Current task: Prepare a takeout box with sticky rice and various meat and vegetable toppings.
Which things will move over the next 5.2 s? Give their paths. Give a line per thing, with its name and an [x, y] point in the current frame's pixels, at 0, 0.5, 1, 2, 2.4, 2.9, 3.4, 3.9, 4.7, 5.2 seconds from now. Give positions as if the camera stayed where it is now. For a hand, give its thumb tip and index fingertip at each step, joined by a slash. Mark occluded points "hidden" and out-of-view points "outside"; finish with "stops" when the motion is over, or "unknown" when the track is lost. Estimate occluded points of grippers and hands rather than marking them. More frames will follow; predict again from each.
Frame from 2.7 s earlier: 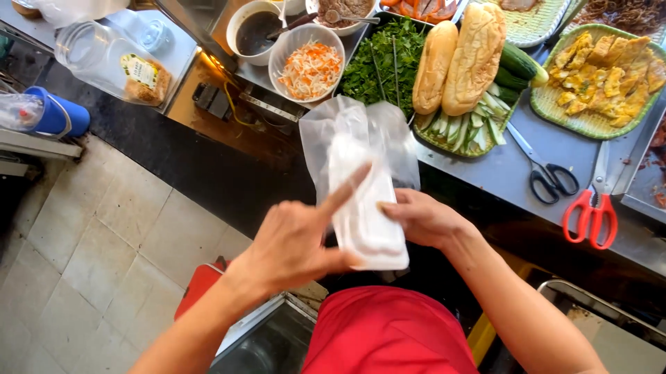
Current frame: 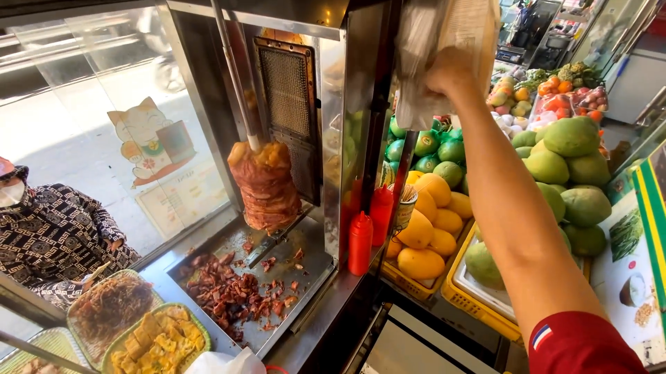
white foam takeout box: hidden hidden outside outside outside outside [100, 298] [108, 248] hidden hidden
translucent plastic bag: hidden hidden outside outside outside outside [96, 282] [101, 241] hidden hidden
blue banknotes: hidden hidden hidden hidden hidden hidden hidden [61, 292] outside outside
right hand: [430, 66]/[432, 62] [442, 98]/[446, 91] [413, 101]/[424, 102] outside outside [53, 278]/[49, 275] unknown

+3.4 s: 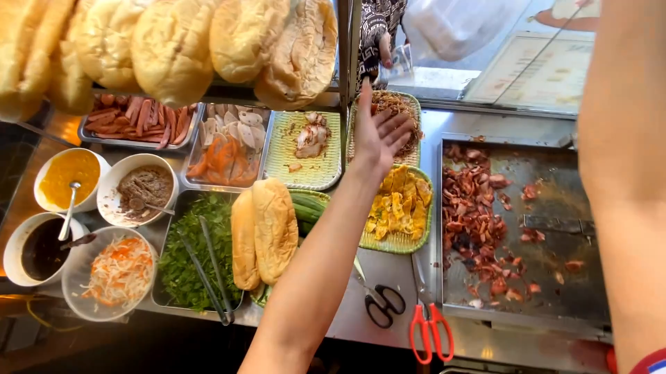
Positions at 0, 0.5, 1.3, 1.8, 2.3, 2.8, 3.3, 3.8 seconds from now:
white foam takeout box: [411, 139] [426, 68] hidden hidden hidden hidden hidden hidden
translucent plastic bag: [422, 121] [428, 56] hidden hidden hidden hidden hidden hidden
blue banknotes: hidden [385, 94] [275, 294] [46, 353] hidden hidden hidden hidden
left hand: [365, 90]/[390, 107] [378, 94]/[385, 95] [261, 305]/[276, 303] [46, 358]/[53, 358] [30, 358]/[48, 348] outside/[207, 359] outside outside

